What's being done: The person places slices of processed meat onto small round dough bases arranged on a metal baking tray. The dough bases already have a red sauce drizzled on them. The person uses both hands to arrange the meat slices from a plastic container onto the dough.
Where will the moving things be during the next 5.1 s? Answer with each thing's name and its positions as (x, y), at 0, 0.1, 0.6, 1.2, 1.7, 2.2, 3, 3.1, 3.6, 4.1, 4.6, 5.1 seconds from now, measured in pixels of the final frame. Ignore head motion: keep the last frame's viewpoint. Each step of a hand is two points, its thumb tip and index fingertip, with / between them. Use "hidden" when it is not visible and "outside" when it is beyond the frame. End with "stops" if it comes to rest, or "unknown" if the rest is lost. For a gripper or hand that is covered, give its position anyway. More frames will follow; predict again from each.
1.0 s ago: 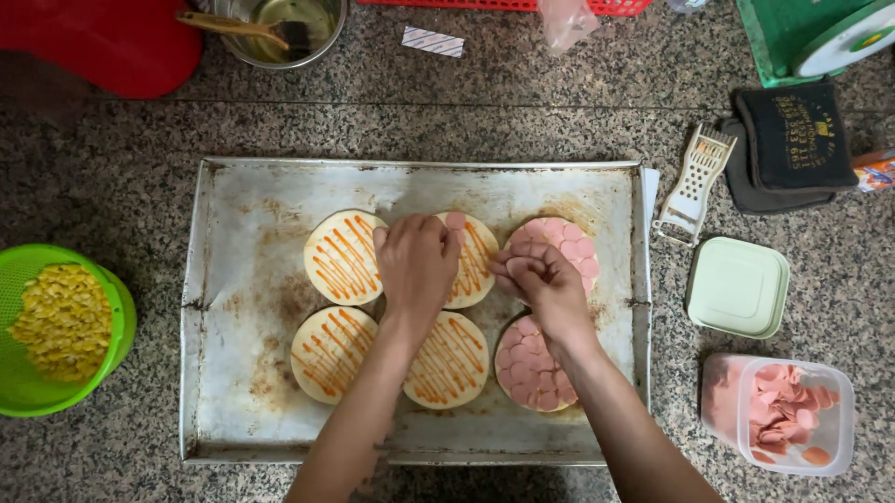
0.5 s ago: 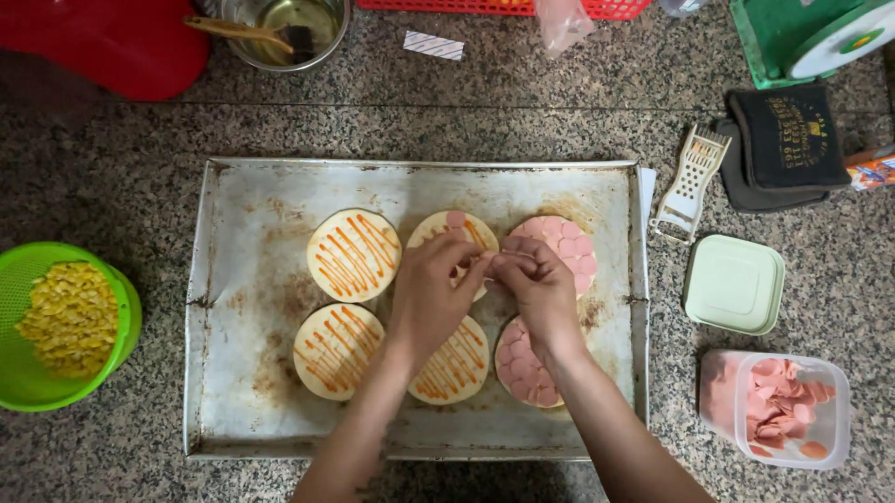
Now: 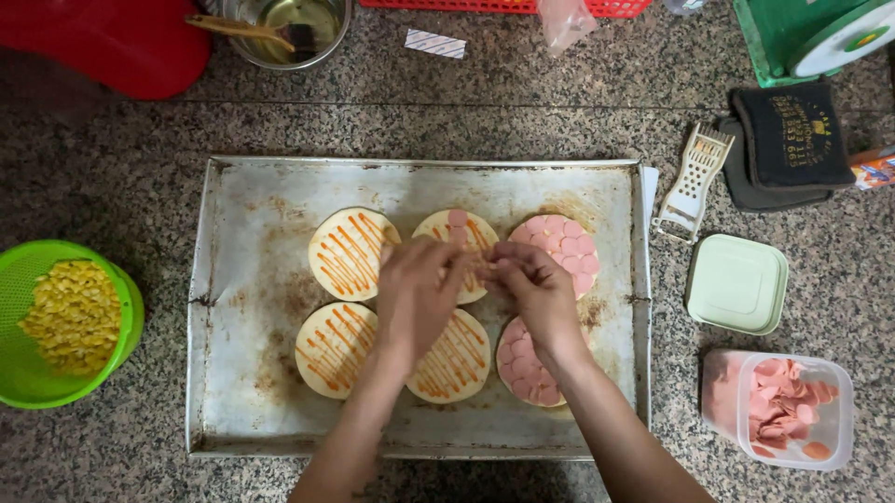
pink meat slice: (489, 263) (483, 260) (461, 252) (458, 249) (458, 249) hidden hidden hidden hidden hidden hidden hidden
left hand: (471, 258)/(464, 262) (444, 249)/(436, 252) (457, 254)/(446, 263) (470, 272)/(456, 289) outside outside outside outside outside outside outside outside
right hand: (501, 264)/(497, 245) (513, 262)/(507, 247) (519, 262)/(511, 254) (532, 261)/(516, 257) (763, 372)/(707, 342) outside outside outside outside outside outside outside

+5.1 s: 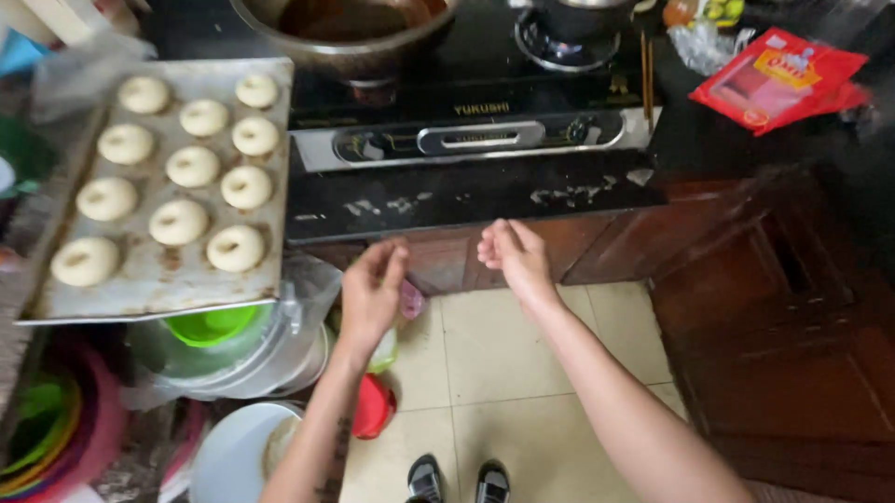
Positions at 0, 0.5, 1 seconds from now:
left hand: (402, 250)/(407, 244) (382, 194)/(380, 187) (377, 145)/(354, 150)
right hand: (501, 219)/(487, 234) (444, 174)/(446, 176) (432, 186)/(446, 188)

